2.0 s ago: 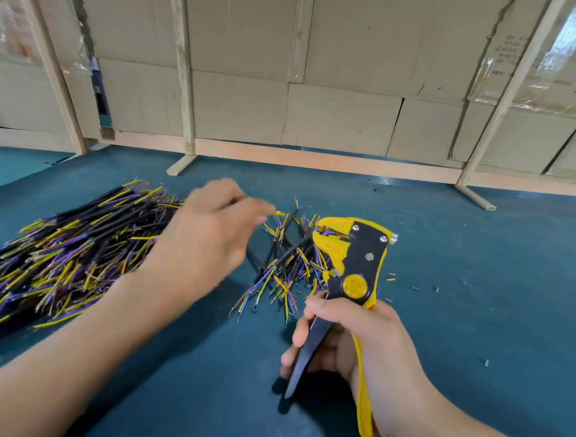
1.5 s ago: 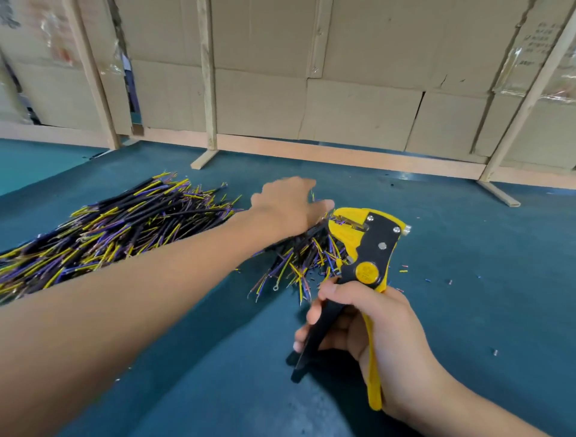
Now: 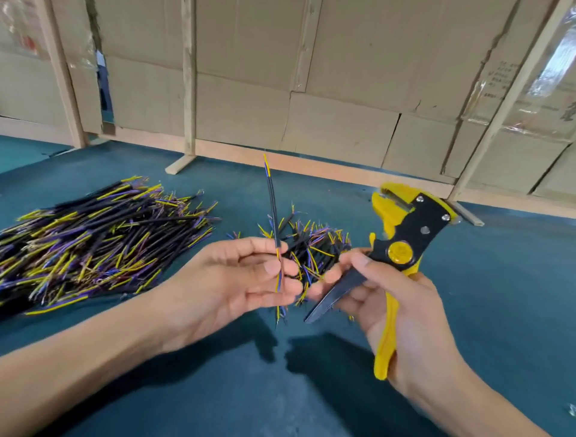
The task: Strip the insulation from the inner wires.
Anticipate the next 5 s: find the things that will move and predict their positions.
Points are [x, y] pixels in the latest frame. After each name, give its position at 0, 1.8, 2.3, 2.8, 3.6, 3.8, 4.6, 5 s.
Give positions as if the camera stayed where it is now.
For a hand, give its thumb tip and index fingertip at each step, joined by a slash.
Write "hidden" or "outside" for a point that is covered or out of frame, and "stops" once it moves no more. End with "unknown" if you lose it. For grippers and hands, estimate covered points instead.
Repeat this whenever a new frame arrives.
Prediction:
yellow and black wire stripper: [400, 253] hidden [347, 280] [349, 282] [321, 287] [321, 288] [347, 273] [367, 263]
short black three-core cable: [275, 225] [235, 260] [254, 296] [254, 302] [256, 280] [262, 278] [270, 245] [272, 252]
left hand: [282, 274]/[291, 257] [249, 227]/[247, 186] [279, 266]/[287, 242] [284, 259]/[287, 252] [252, 229]/[255, 232] [255, 237]/[254, 238] [292, 274]/[292, 281] [296, 300]/[297, 302]

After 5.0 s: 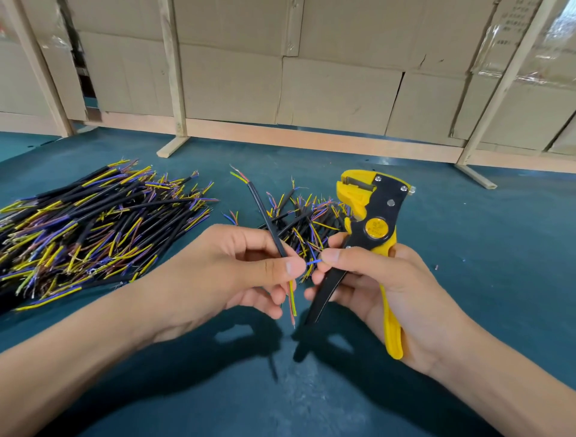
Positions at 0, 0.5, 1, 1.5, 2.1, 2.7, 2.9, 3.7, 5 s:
yellow and black wire stripper: [376, 230] [346, 257] [345, 259] [346, 260] [345, 260] [352, 260] [380, 257] [350, 255] [341, 271]
short black three-core cable: [270, 225] [232, 183] [230, 172] [222, 166] [222, 165] [226, 168] [203, 159] [209, 195] [166, 204]
left hand: [300, 274]/[301, 276] [274, 222]/[273, 230] [271, 214]/[270, 219] [268, 211]/[269, 215] [264, 211]/[269, 214] [269, 211]/[266, 219] [222, 195]/[224, 199] [260, 214]/[268, 207] [245, 185]/[242, 193]
right hand: [320, 261]/[319, 248] [310, 299]/[299, 298] [305, 298]/[302, 301] [304, 300]/[310, 308] [303, 297]/[307, 305] [311, 302]/[330, 315] [326, 293]/[339, 307] [300, 282]/[299, 286] [297, 304]/[287, 300]

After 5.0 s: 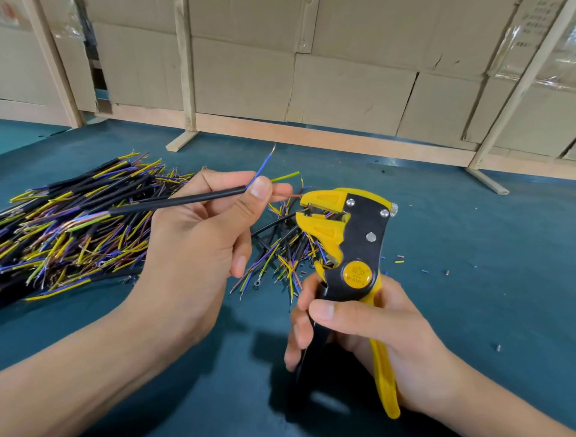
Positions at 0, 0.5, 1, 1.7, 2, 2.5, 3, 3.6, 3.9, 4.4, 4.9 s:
yellow and black wire stripper: [356, 275] [355, 274] [357, 275] [360, 278] [359, 276] [366, 277] [374, 271] [380, 262] [371, 265] [372, 273] [370, 273]
short black three-core cable: [180, 200] [181, 203] [195, 219] [188, 214] [191, 215] [195, 219] [196, 219] [193, 178] [217, 181] hidden hidden
left hand: [261, 183]/[257, 191] [260, 183]/[256, 189] [284, 201]/[280, 205] [276, 198]/[274, 202] [278, 199]/[278, 205] [281, 203]/[284, 214] [281, 208]/[283, 215] [255, 202]/[260, 194] [263, 201]/[280, 220] [289, 220]/[279, 213] [174, 212]/[164, 210]
right hand: [310, 307]/[299, 303] [311, 304]/[297, 303] [311, 304]/[302, 307] [311, 307]/[314, 321] [310, 306]/[318, 321] [311, 310]/[325, 331] [323, 314]/[336, 330] [321, 299]/[330, 311] [314, 304]/[320, 315] [313, 315]/[326, 339] [312, 309]/[326, 336]

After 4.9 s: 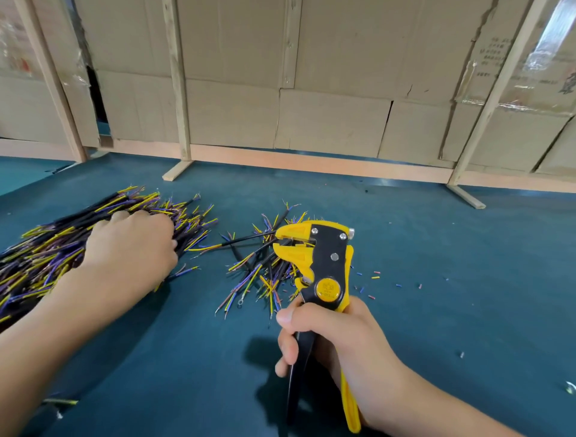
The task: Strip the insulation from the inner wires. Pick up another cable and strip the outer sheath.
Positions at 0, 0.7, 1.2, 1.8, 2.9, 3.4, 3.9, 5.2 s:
yellow and black wire stripper: [328, 290] [392, 234] [393, 238] [373, 245] [341, 259] [349, 253] [359, 246] [330, 273]
short black three-core cable: hidden [287, 250] [296, 238] [283, 228] [262, 227] [267, 221] [259, 225] [211, 202]
left hand: [166, 240]/[157, 238] [265, 256]/[280, 249] [250, 222]/[245, 211] [241, 214]/[246, 191] [264, 223]/[268, 227] [292, 263]/[304, 250] [292, 267]/[293, 282] [263, 225]/[268, 243]
right hand: [278, 323]/[291, 347] [351, 248]/[334, 238] [345, 254]/[342, 239] [324, 276]/[325, 252] [304, 296]/[296, 282] [313, 281]/[304, 268] [321, 264]/[316, 255] [305, 312]/[289, 295]

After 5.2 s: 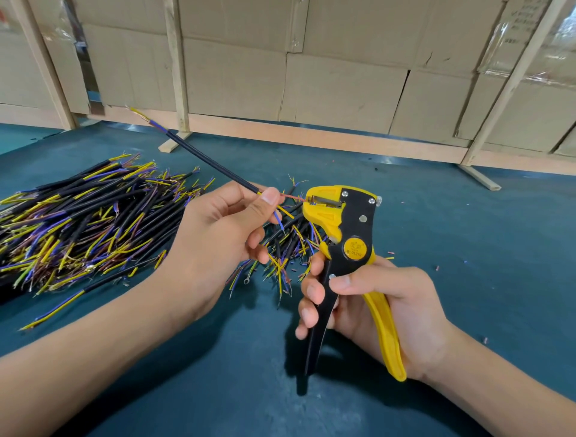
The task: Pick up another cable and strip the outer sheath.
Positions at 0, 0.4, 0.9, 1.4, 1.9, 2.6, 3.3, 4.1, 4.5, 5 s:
yellow and black wire stripper: [355, 249] [354, 249] [357, 250] [360, 253] [372, 252] [372, 252] [355, 261] [354, 260] [355, 258] [362, 261]
short black three-core cable: [216, 166] [209, 166] [216, 172] [218, 172] [222, 170] [179, 147] [188, 194] [205, 219] [215, 225] [212, 225]
left hand: [275, 194]/[280, 215] [275, 193]/[285, 201] [286, 201]/[294, 207] [286, 201]/[291, 208] [292, 203]/[299, 217] [252, 170]/[256, 179] [267, 180]/[279, 174] [275, 193]/[286, 180] [283, 208]/[300, 182] [281, 209]/[302, 184]
right hand: [326, 292]/[306, 273] [326, 290]/[305, 273] [330, 289]/[309, 277] [323, 287]/[317, 288] [318, 272]/[345, 294] [316, 267]/[323, 293] [310, 292]/[304, 293] [311, 292]/[303, 291] [311, 292]/[303, 293] [317, 292]/[320, 306]

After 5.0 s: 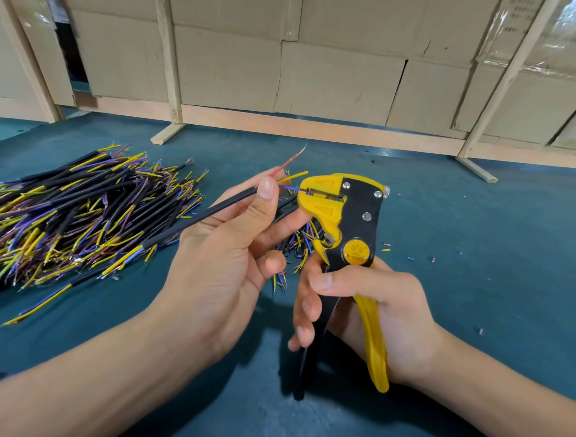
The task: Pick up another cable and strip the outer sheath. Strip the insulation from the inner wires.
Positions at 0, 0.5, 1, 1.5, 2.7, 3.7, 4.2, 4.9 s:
yellow and black wire stripper: [356, 252] [353, 253] [358, 254] [386, 238] [355, 242] [386, 222] [388, 216] [411, 203]
short black three-core cable: [200, 216] [202, 218] [201, 216] [134, 158] hidden hidden hidden hidden
short black three-core cable: hidden hidden hidden [249, 204] [249, 204] [238, 209] [280, 210] [287, 222]
left hand: [272, 198]/[294, 173] [272, 202]/[290, 178] [272, 208]/[289, 182] [195, 138]/[208, 146] [160, 193]/[158, 190] [227, 215]/[222, 208] [279, 213]/[288, 204] [287, 225]/[299, 214]
right hand: [309, 284]/[312, 299] [307, 286]/[310, 302] [307, 286]/[319, 311] [327, 256]/[349, 273] [308, 265]/[311, 273] [332, 237]/[331, 241] [329, 238]/[332, 234] [342, 223]/[350, 214]

